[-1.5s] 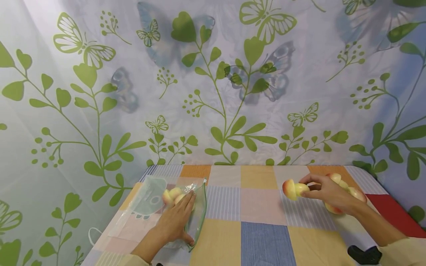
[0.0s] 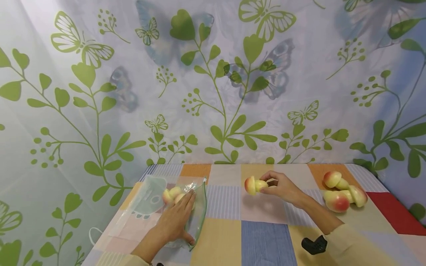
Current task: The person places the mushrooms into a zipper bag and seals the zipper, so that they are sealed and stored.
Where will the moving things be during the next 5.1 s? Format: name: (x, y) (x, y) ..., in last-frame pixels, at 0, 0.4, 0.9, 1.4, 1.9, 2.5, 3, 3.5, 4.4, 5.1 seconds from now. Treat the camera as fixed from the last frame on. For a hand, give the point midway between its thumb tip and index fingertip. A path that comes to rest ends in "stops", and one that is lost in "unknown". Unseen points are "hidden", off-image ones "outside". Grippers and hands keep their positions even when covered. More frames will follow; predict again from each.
yellow toy mushroom with red cap: (254, 185) (242, 190) (227, 195) (215, 199) (202, 206) (198, 207) (196, 205) (196, 202) hidden hidden
right hand: (263, 187) (251, 192) (236, 196) (223, 200) (209, 206) (204, 205) (203, 203) (201, 201) (196, 202) (195, 208)

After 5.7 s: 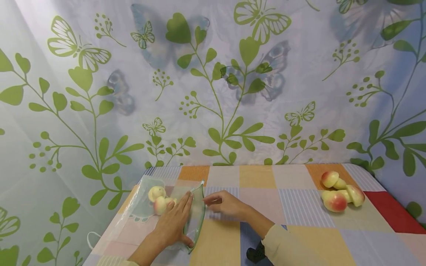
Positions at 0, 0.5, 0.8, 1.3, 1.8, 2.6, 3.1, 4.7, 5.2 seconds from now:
right hand: (209, 204) (221, 201) (228, 199) (245, 192) (262, 187) (297, 178) (322, 170) (342, 178) unknown

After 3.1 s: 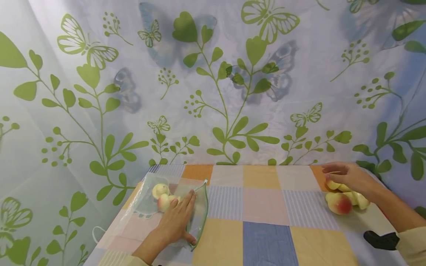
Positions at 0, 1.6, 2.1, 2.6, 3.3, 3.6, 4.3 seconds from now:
yellow toy mushroom with red cap: (335, 183) (336, 181) (336, 178) (336, 176) (336, 172) (332, 171) (319, 173)
right hand: (328, 172) (348, 181) unknown

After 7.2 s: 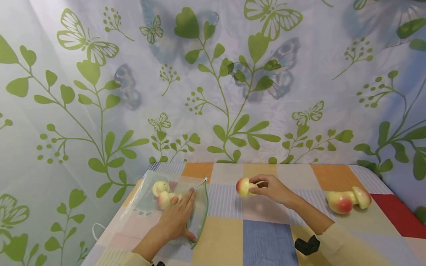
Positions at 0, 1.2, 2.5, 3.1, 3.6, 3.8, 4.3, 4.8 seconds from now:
yellow toy mushroom with red cap: (246, 187) (211, 199) (201, 202) (199, 202) stops
right hand: (253, 188) (218, 200) (208, 201) (205, 201) stops

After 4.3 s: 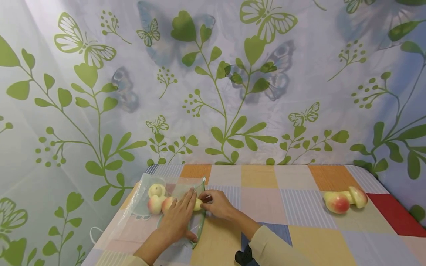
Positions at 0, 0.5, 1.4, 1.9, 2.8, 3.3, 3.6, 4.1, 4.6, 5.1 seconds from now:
yellow toy mushroom with red cap: (196, 204) (195, 205) (182, 199) stops
right hand: (202, 203) (201, 204) (196, 203) (203, 203) (217, 200) (233, 194) (241, 192) (251, 190) (268, 185) (283, 182)

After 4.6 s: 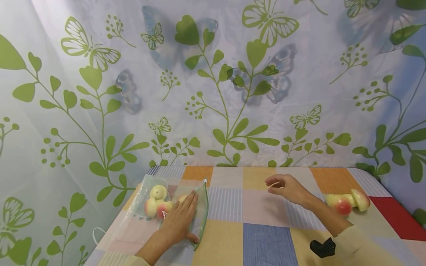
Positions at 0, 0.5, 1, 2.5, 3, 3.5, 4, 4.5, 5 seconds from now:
yellow toy mushroom with red cap: (358, 200) (358, 200) (358, 200) (358, 200) (358, 202) (357, 197) (352, 184) (339, 181) (322, 182)
right hand: (270, 187) (285, 184) (309, 178) (345, 191) (347, 197) (352, 189) (349, 176) (338, 173) (321, 174)

